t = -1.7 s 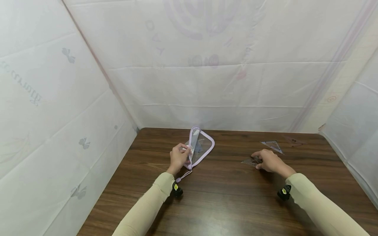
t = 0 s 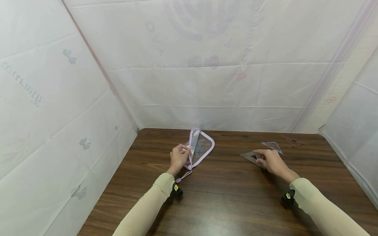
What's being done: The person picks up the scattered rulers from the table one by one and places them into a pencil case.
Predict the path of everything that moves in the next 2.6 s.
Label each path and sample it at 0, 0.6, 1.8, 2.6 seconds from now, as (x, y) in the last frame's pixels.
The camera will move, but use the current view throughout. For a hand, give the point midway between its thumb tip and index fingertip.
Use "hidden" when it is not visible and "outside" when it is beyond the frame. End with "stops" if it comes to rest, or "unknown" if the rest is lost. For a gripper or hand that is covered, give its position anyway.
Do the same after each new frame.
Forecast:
gray transparent triangle ruler: (253, 158) (254, 157) (254, 153) (252, 146)
right hand: (251, 156) (253, 154) (252, 149) (250, 143)

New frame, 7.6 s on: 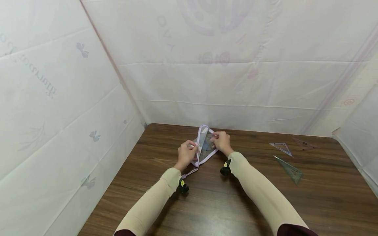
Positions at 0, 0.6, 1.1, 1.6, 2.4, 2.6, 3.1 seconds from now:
right hand: (207, 137) (206, 139) (205, 138) (204, 136) (210, 134) (213, 134) (221, 136)

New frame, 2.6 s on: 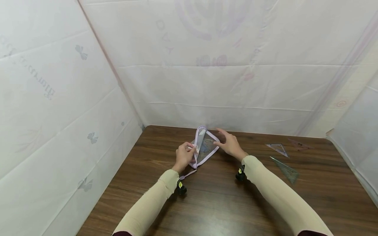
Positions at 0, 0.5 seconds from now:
right hand: (211, 136) (218, 137)

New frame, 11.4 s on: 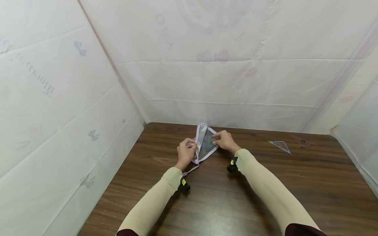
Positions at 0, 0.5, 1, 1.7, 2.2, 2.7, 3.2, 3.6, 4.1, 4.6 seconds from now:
right hand: (208, 140) (206, 141) (204, 141) (203, 141) (202, 138) (204, 139) (208, 135) (215, 133) (227, 132) (244, 132)

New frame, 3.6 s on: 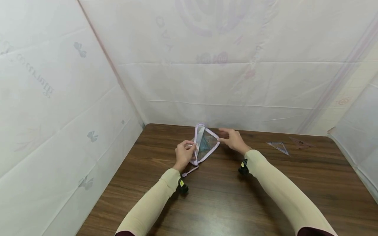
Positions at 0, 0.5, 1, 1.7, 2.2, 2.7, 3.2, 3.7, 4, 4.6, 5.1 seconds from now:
right hand: (214, 134) (226, 133) (242, 133) (264, 136) (280, 138) (291, 141) (296, 143) unknown

